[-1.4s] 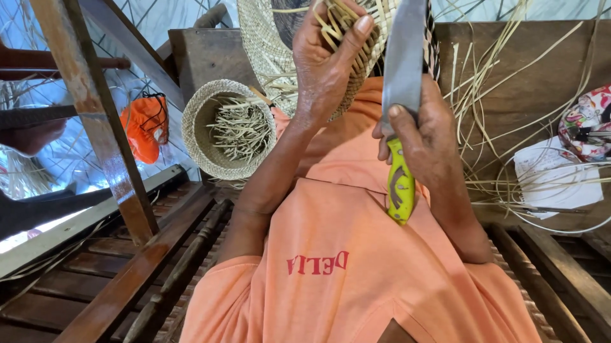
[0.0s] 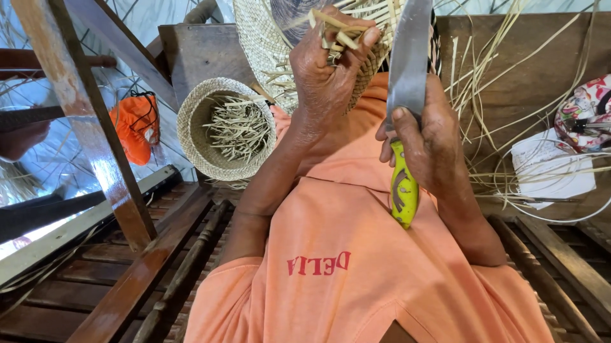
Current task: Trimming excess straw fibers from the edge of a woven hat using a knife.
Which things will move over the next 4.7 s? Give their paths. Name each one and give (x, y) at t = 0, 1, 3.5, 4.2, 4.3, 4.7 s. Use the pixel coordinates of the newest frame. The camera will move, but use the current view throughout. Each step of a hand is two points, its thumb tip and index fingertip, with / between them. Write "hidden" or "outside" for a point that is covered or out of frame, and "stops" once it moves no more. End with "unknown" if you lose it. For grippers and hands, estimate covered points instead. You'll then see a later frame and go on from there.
knife with lime-green handle: (405, 103) (389, 99) (380, 96) (377, 80) (377, 80) (373, 105)
woven straw hat on wooden form: (310, 33) (296, 34) (303, 40) (291, 42) stops
bunch of straw trimmings: (339, 32) (322, 39) hidden hidden hidden (341, 31)
left hand: (375, 27)/(368, 22) (353, 28)/(353, 31) (348, 13)/(349, 22) unknown
right hand: (395, 104)/(396, 96) (379, 99)/(379, 89) (374, 100)/(370, 83) (369, 77)/(368, 61) (372, 81)/(370, 57) (365, 111)/(363, 96)

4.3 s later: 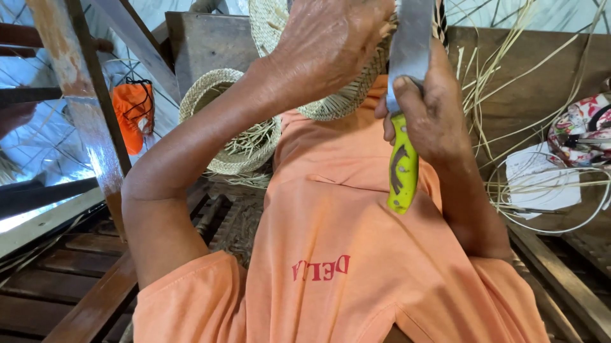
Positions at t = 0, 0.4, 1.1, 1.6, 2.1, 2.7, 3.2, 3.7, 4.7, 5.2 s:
knife with lime-green handle: (405, 78) (398, 102) (380, 84) (387, 93) (368, 105) (353, 95) (354, 84) (362, 99) (346, 101) (344, 111)
woven straw hat on wooden form: (320, 33) (324, 33) (319, 31) (327, 34) (327, 35) (328, 35) (325, 32) (339, 35) (332, 29) (331, 26)
bunch of straw trimmings: hidden (372, 26) (358, 33) (348, 37) (347, 44) (345, 52) (327, 51) (323, 58) (345, 84) (345, 81)
left hand: (373, 20)/(373, 20) (361, 33)/(350, 35) (352, 46)/(361, 50) (350, 46)/(324, 47) (342, 28)/(319, 42) (325, 51)/(317, 60) (317, 51)/(307, 51) (313, 53)/(291, 66) (324, 85)/(326, 86) (343, 67)/(332, 82)
right hand: (400, 79)/(400, 55) (391, 108)/(389, 93) (372, 88)/(367, 56) (382, 92)/(379, 67) (362, 112)/(359, 100) (344, 99)/(342, 85) (350, 82)/(347, 71) (358, 104)/(353, 93) (340, 98)/(333, 78) (350, 105)/(355, 93)

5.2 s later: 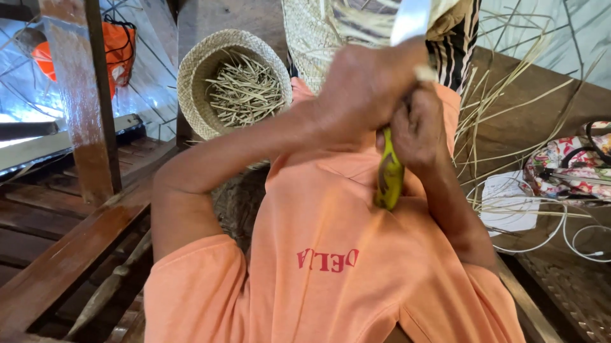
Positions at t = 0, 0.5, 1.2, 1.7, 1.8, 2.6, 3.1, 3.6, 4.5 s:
knife with lime-green handle: (395, 105) (403, 85) (496, 92) (557, 89) (566, 86) (567, 15) (564, 39) (534, 59) (540, 62)
woven straw hat on wooden form: (368, 14) (387, 13) (387, 13) (387, 13) (387, 13) (392, 0) outside outside outside
bunch of straw trimmings: (424, 73) (345, 72) (270, 72) hidden hidden hidden hidden hidden hidden
right hand: (404, 101)/(411, 89) (393, 90)/(395, 76) (477, 92)/(505, 55) (539, 77)/(529, 65) (544, 76)/(530, 62) outside (524, 31)/(528, 40) (501, 54)/(521, 65) (512, 57)/(515, 74)

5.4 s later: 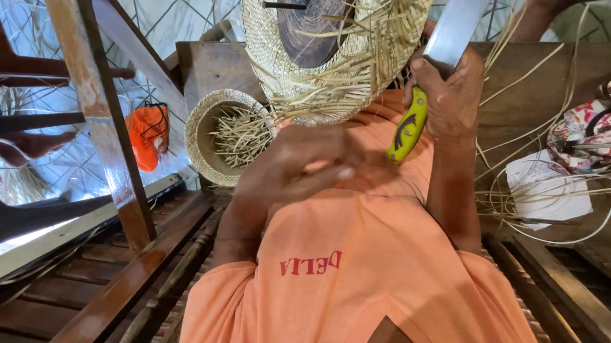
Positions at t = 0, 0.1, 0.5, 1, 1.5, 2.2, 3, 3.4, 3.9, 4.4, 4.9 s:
knife with lime-green handle: (437, 62) (438, 62) (432, 68) (427, 66) (426, 70) (426, 69) (423, 73) (409, 110) (390, 118) (381, 123) (366, 108)
woven straw hat on wooden form: (329, 33) (332, 35) (333, 34) (327, 34) (328, 35) (332, 35) (327, 33) (315, 37) (304, 42) (295, 20) (299, 1)
bunch of straw trimmings: hidden hidden hidden hidden hidden (378, 62) (372, 38) (363, 23) (363, 19) (387, 44) (375, 28)
left hand: (353, 172)/(363, 173) (369, 140)/(380, 144) (368, 85)/(353, 59) (385, 71)/(384, 39) (372, 75)/(377, 45) (376, 78)/(368, 48) (383, 44)/(383, 47) (374, 24)/(370, 33) (371, 23)/(349, 45) (367, 41)/(362, 54) (365, 42)/(359, 15)
right hand: (412, 58)/(424, 22) (412, 60)/(423, 28) (406, 68)/(415, 31) (401, 65)/(410, 34) (394, 62)/(408, 43) (402, 65)/(410, 62) (405, 62)/(413, 41) (401, 102)/(398, 85) (381, 111)/(381, 94) (370, 116)/(374, 109) (355, 106)/(360, 90)

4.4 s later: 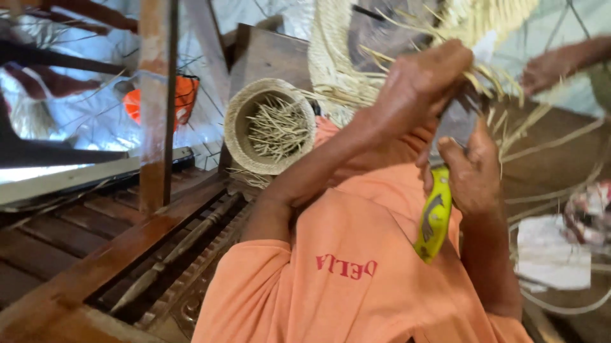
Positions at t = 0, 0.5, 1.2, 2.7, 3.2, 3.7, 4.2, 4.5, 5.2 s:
knife with lime-green handle: (449, 148) (437, 131) (443, 124) (446, 126) (451, 129) (459, 115) (469, 127) (476, 128) (485, 131)
woven straw hat on wooden form: (406, 33) (400, 15) (393, 37) (420, 46) (420, 46) (420, 46) (417, 64) (421, 62) (436, 62)
bunch of straw trimmings: (485, 76) (462, 58) (415, 43) (256, 91) hidden hidden hidden hidden hidden
left hand: (462, 69)/(458, 80) (447, 69)/(451, 43) (441, 42)/(431, 25) (264, 98)/(258, 90) (271, 104)/(266, 106) (462, 152)/(471, 162) (470, 67)/(488, 47) (457, 72)/(476, 65) (466, 82)/(466, 79)
right hand: (440, 139)/(445, 133) (427, 127)/(435, 113) (436, 124)/(444, 110) (441, 124)/(460, 83) (444, 126)/(450, 99) (445, 123)/(445, 97) (463, 121)/(464, 104) (470, 123)/(476, 109) (482, 122)/(492, 101)

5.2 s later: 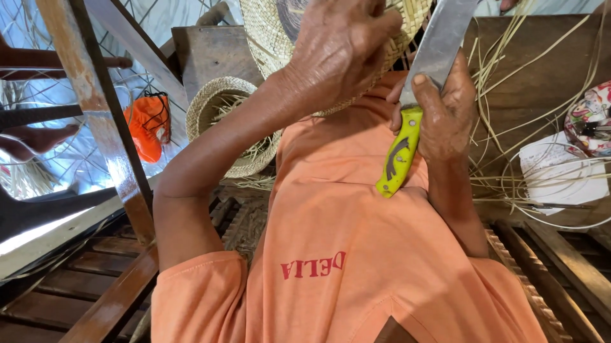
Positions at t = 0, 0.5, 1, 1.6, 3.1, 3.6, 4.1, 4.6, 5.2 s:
knife with lime-green handle: (423, 82) (412, 64) (397, 70) (398, 73) (378, 85) (389, 100) (379, 101) (384, 104) (373, 108)
woven straw hat on wooden form: (329, 24) (333, 14) (309, 31) (311, 28) (276, 34) (285, 38) (299, 23) (316, 5) (284, 36)
left hand: (383, 34)/(380, 31) (329, 38)/(334, 40) (304, 40)/(307, 35) (359, 42)/(390, 3) (374, 42)/(374, 32) (359, 29)/(346, 34) (360, 23)/(357, 25) (360, 27)/(353, 35) (342, 22)/(334, 30)
right hand: (415, 73)/(423, 46) (392, 66)/(397, 55) (380, 68)/(386, 58) (383, 76)/(389, 54) (367, 84)/(368, 56) (378, 102)/(383, 71) (367, 105)/(374, 71) (374, 112)/(372, 88) (365, 117)/(366, 100)

